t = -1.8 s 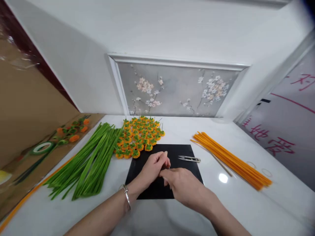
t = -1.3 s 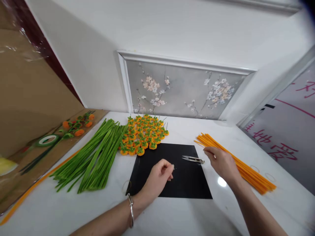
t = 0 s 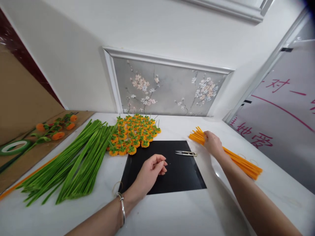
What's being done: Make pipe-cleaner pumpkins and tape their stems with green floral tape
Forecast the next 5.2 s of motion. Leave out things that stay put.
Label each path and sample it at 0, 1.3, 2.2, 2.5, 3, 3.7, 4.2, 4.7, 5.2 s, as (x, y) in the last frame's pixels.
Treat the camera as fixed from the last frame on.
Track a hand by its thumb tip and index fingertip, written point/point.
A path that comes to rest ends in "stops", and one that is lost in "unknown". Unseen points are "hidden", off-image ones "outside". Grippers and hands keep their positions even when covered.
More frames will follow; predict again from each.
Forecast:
pair of orange pipe cleaners: hidden (165, 175) (163, 159) (164, 160) stops
bundle of orange pipe cleaners: (227, 153) (227, 153) (227, 153) (227, 153) (214, 150) (195, 149) (201, 161) stops
metal thread snips: (186, 153) (186, 153) (186, 153) (186, 153) (186, 153) (186, 153) (183, 150) (223, 155) (225, 156)
thin wooden stick: (216, 158) (216, 158) (216, 158) (212, 155) (206, 150) (188, 151) (191, 161) stops
left hand: (165, 162)/(166, 161) (156, 152)/(157, 156) (166, 158)/(166, 161) (164, 155)/(162, 162) stops
right hand: (207, 137)/(204, 134) (166, 159)/(164, 166) (169, 162)/(166, 167) (191, 144)/(190, 141) (214, 152)/(213, 151) (192, 154)/(191, 150) (195, 153)/(190, 153) (231, 159)/(229, 162) (233, 160)/(230, 163)

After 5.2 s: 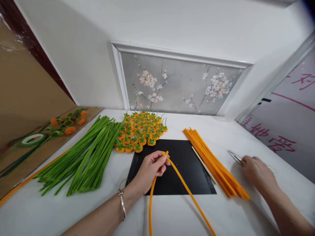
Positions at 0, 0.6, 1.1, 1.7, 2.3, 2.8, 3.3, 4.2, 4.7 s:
pair of orange pipe cleaners: (170, 161) (173, 162) (175, 183) (171, 185) (172, 184) (174, 186) (173, 186) (169, 174) (171, 176)
metal thread snips: (236, 158) (241, 165) (241, 165) (241, 165) (241, 165) (241, 165) (241, 165) (241, 165) hidden
small pipe-cleaner pumpkin: hidden hidden hidden hidden hidden (146, 147) (142, 140) (166, 116) (169, 118)
left hand: (169, 155)/(169, 161) (172, 155)/(173, 163) (173, 171)/(168, 186) (168, 174)/(167, 192) (169, 173)/(168, 189) (171, 175)/(169, 191) (172, 176)/(169, 194) (169, 163)/(167, 179) (169, 165)/(168, 181)
right hand: (246, 163)/(242, 166) (206, 150)/(202, 144) (166, 152)/(159, 149) (128, 158)/(125, 158) (147, 153)/(138, 153) (150, 145)/(154, 126) (148, 135)/(144, 137) (166, 112)/(168, 109) (170, 111)/(171, 108)

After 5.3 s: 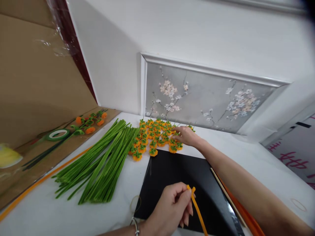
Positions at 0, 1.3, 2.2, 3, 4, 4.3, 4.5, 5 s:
small pipe-cleaner pumpkin: (173, 148) (200, 141) (200, 140) (199, 136) hidden hidden hidden hidden
left hand: (192, 188)/(190, 207) (195, 187)/(191, 206) (195, 190)/(192, 208) (193, 192)/(192, 210) (195, 191)/(192, 209) (195, 192)/(192, 208) (195, 192)/(192, 208) (196, 194)/(193, 210)
right hand: (172, 137)/(172, 131) (196, 123)/(197, 121) (199, 138)/(200, 136) (167, 137)/(164, 126) (193, 132)/(194, 131) (194, 130)/(195, 127) (194, 130)/(195, 128) (155, 151)/(148, 139)

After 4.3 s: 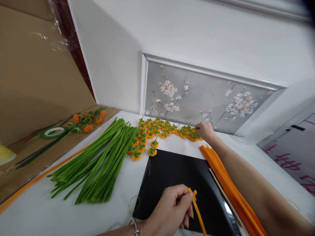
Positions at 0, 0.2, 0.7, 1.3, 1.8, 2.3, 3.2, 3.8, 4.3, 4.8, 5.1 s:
small pipe-cleaner pumpkin: (153, 152) (153, 152) (152, 152) (183, 118) (181, 128) hidden hidden hidden hidden hidden hidden
right hand: (194, 130)/(194, 128) (194, 131)/(195, 129) (154, 151)/(148, 138) (184, 112)/(184, 112) (178, 121)/(178, 120) (179, 120)/(180, 118) (141, 143)/(137, 143) (175, 128)/(173, 130) (175, 133)/(175, 131) (176, 133)/(177, 130) (177, 133)/(178, 129)

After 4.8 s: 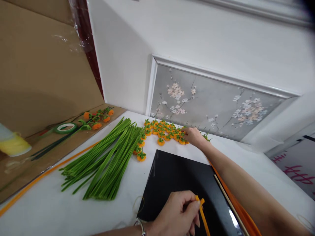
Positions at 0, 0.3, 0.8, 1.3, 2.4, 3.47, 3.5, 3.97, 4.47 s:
pile of pipe-cleaner pumpkins: (166, 131) (166, 131) (166, 131) (166, 131) (166, 131) (166, 131) (166, 131) (168, 132) (173, 134)
small pipe-cleaner pumpkin: (141, 157) (141, 157) (141, 157) (141, 157) (141, 157) (141, 157) (141, 157) (141, 157) (146, 152)
right hand: (182, 135)/(182, 132) (182, 135)/(183, 132) (194, 137)/(194, 134) (183, 138)/(184, 135) (152, 135)/(152, 131) (189, 136)/(191, 139) (190, 136)/(191, 139) (172, 141)/(167, 134) unknown

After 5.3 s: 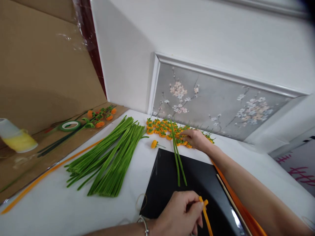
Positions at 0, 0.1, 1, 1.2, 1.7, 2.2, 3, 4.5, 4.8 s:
pair of orange pipe cleaners: (205, 212) (205, 212) (212, 227) (216, 233) (211, 225) (212, 227) (213, 226) (205, 189) (201, 189)
pile of pipe-cleaner pumpkins: (174, 131) (174, 131) (174, 131) (174, 131) (174, 131) (174, 131) hidden (189, 131) (189, 131)
two green pipe cleaners: (178, 157) (178, 157) (149, 157) (126, 161) hidden hidden hidden hidden hidden
small pipe-cleaner pumpkin: (155, 144) (155, 144) (155, 144) (155, 144) (154, 144) (155, 138) (155, 134) hidden hidden
left hand: (203, 203)/(201, 219) (202, 203)/(201, 219) (206, 222)/(202, 235) outside (205, 221)/outside (205, 225)/outside (208, 220)/outside (227, 177)/(220, 187) (222, 177)/(216, 183)
right hand: (185, 137)/(179, 136) (186, 138)/(179, 133) (145, 151)/(143, 147) (132, 151)/(133, 149) (163, 146)/(162, 147) (158, 133)/(157, 136) unknown

